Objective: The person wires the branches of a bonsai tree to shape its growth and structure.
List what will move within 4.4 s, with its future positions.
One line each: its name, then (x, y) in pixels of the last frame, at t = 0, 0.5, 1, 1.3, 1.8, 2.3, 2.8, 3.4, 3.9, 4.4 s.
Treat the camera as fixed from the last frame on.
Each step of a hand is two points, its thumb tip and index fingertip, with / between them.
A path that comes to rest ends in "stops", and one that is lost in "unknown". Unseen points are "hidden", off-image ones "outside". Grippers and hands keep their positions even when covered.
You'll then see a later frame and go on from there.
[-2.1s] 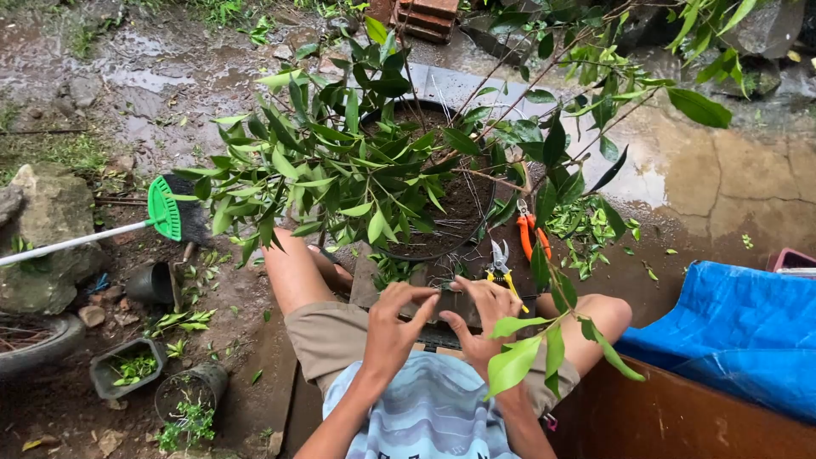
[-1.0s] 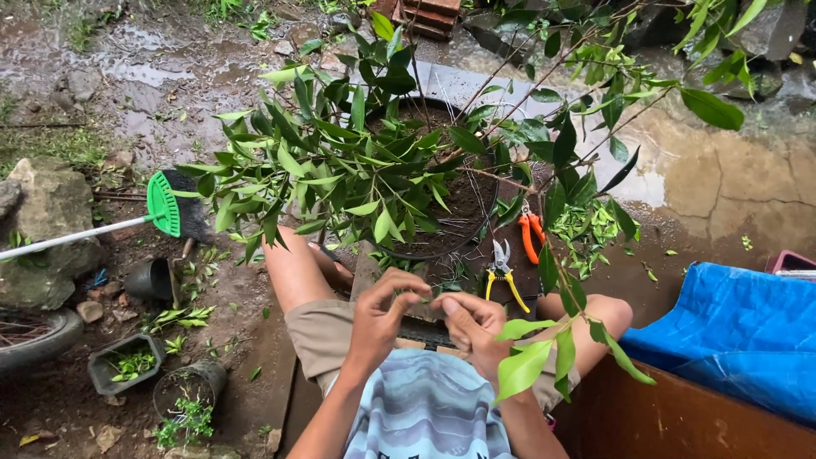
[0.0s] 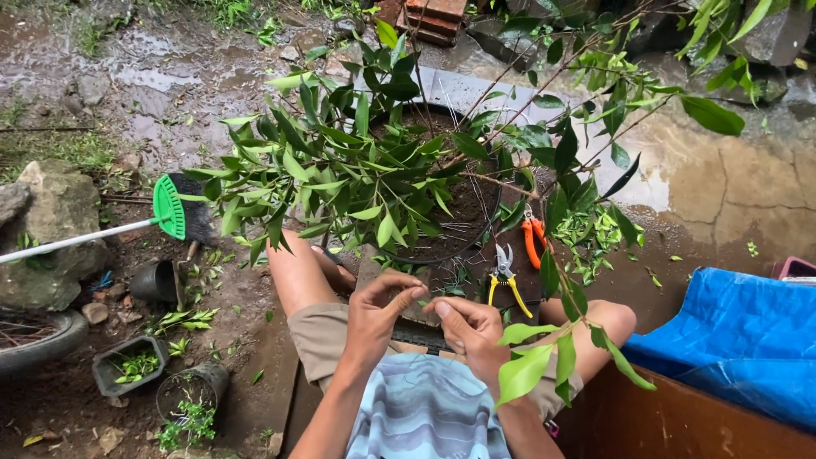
left hand: (417, 295)/(418, 284) (417, 292)/(415, 283) (422, 295)/(420, 292) (416, 289)/(414, 290) (429, 290)/(425, 289) (415, 281)/(409, 281) (424, 287)/(422, 280) (407, 273)/(414, 273) (422, 287)/(427, 285) (402, 280)/(404, 272)
right hand: (442, 310)/(427, 311) (438, 316)/(423, 318) (438, 313)/(421, 315) (437, 315)/(422, 306) (442, 313)/(427, 304) (435, 315)/(418, 310) (441, 305)/(427, 299) (430, 315)/(420, 300) (443, 302)/(433, 291) (445, 301)/(436, 295)

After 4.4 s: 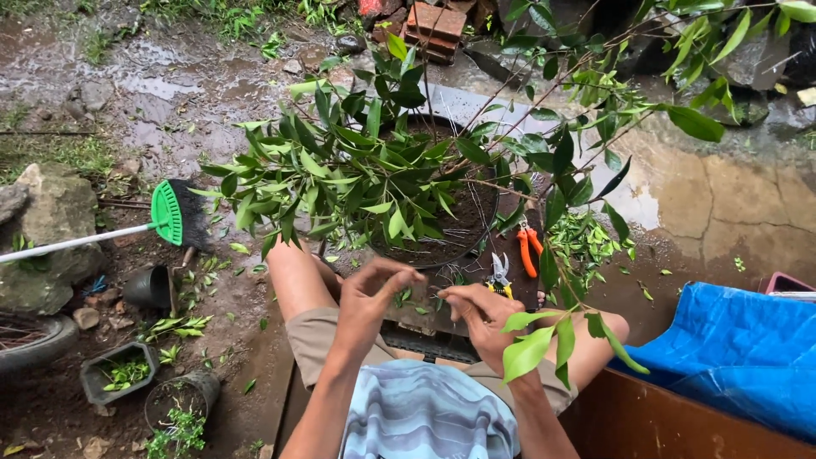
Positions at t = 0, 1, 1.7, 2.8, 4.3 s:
left hand: (409, 279)/(411, 272) (426, 290)/(427, 284) (418, 288)/(421, 285) (421, 284)/(419, 282) (417, 272)/(423, 277)

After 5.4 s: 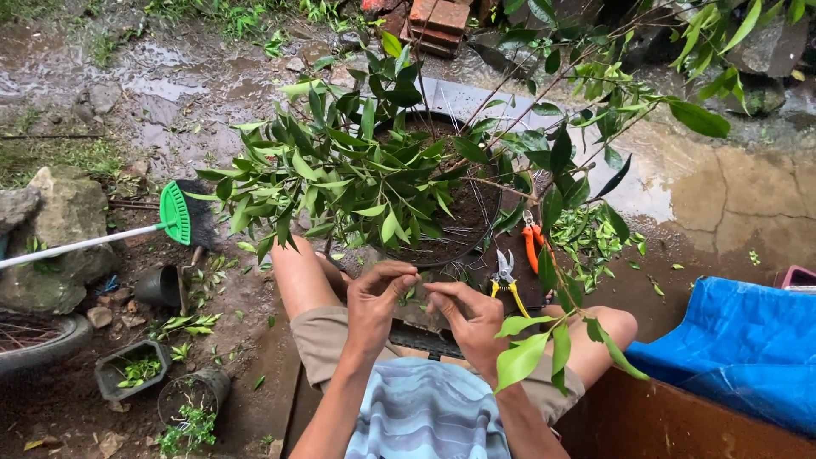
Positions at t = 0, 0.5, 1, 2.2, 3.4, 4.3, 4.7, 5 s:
thin bonsai wire: (422, 282) (427, 283) (432, 286) (436, 295) (433, 295) (420, 294) stops
left hand: (415, 277)/(415, 271) (417, 274)/(422, 271) (426, 281)/(430, 282) (431, 297)/(420, 302) (424, 293)/(425, 292) (410, 290)/(414, 291) (419, 297)/(425, 292) (413, 296)/(417, 298)
right hand: (434, 293)/(423, 289) (438, 294)/(426, 289) (441, 293)/(432, 290) (446, 296)/(438, 305) (443, 297)/(430, 303) (435, 307)/(427, 297) (436, 308)/(432, 296) (434, 313)/(425, 300)

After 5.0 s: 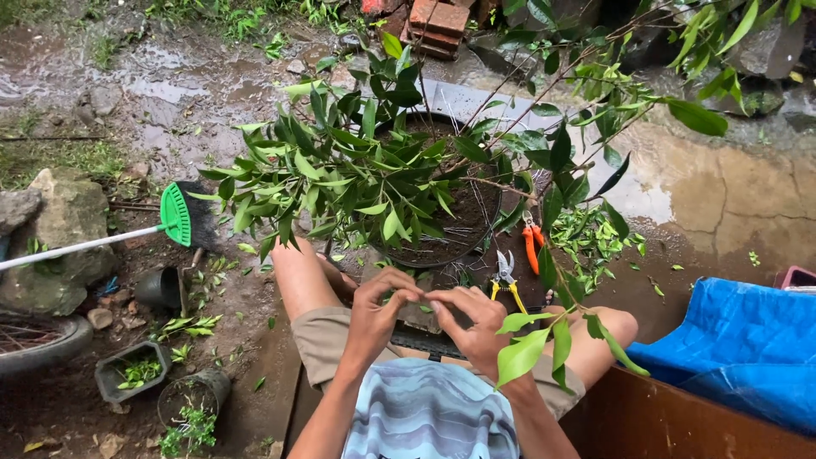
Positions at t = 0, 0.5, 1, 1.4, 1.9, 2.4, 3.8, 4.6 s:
thin bonsai wire: (425, 296) (421, 294) (417, 296) (417, 286) (429, 294) (428, 294) (408, 300) (430, 293)
left hand: (415, 295)/(419, 297) (411, 292)/(416, 295) (407, 282)/(412, 292) (398, 278)/(405, 284) (421, 296)/(419, 291) (417, 294)/(413, 290) (378, 281)/(382, 283) (403, 285)/(412, 284)
right hand: (435, 311)/(427, 299) (433, 307)/(423, 297) (430, 307)/(420, 303) (435, 298)/(430, 294) (438, 305)/(434, 299) (437, 307)/(434, 302) (450, 313)/(432, 307) (461, 302)/(444, 295)

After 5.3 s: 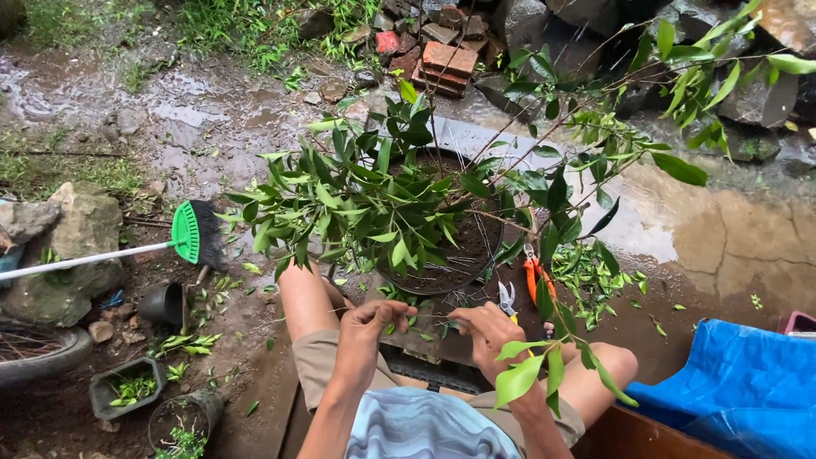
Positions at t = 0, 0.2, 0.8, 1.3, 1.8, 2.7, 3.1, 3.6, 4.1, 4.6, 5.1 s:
left hand: (390, 307)/(407, 308) (393, 308)/(409, 313) (380, 300)/(405, 305) (370, 301)/(389, 290) (350, 298)/(369, 287) (358, 329)/(378, 327) (409, 316)/(417, 310) (419, 321)/(428, 319) (419, 318)/(430, 317) (423, 316)/(437, 313) (391, 308)/(412, 310)
right hand: (467, 323)/(451, 314) (470, 323)/(456, 314) (472, 327)/(458, 317) (478, 330)/(458, 318) (482, 335)/(463, 322) (483, 343)/(470, 325) (465, 341)/(454, 329) (462, 339)/(449, 324) (456, 334)/(446, 319) (458, 325)/(452, 313) (454, 335)/(444, 323)

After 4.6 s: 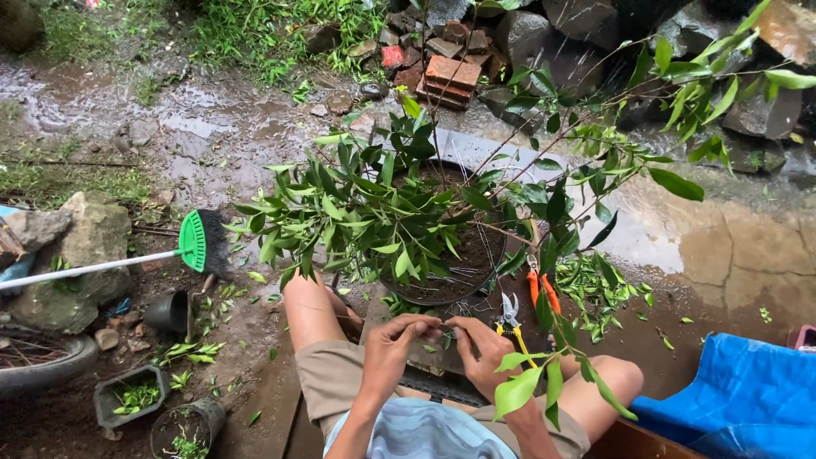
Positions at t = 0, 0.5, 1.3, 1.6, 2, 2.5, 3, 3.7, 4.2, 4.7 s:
thin bonsai wire: (442, 324) (426, 330) (424, 329) (415, 331) (410, 336) (414, 331) (413, 329) (409, 339) (408, 333) (414, 318)
left hand: (423, 325)/(436, 322) (391, 316)/(412, 318) (363, 309)/(377, 310) (353, 302)/(352, 310) (346, 291)/(345, 304) (365, 297)/(358, 307) (345, 292)/(345, 307) (345, 287)/(345, 303) (365, 286)/(362, 302) (372, 291)/(370, 305)
right hand: (457, 334)/(451, 322) (454, 344)/(443, 332) (464, 346)/(452, 334) (456, 343)/(446, 338) (445, 356)/(435, 353) (456, 348)/(441, 339) (469, 354)/(448, 338) (455, 373)/(439, 351) (442, 359)/(424, 343) (446, 343)/(428, 320)

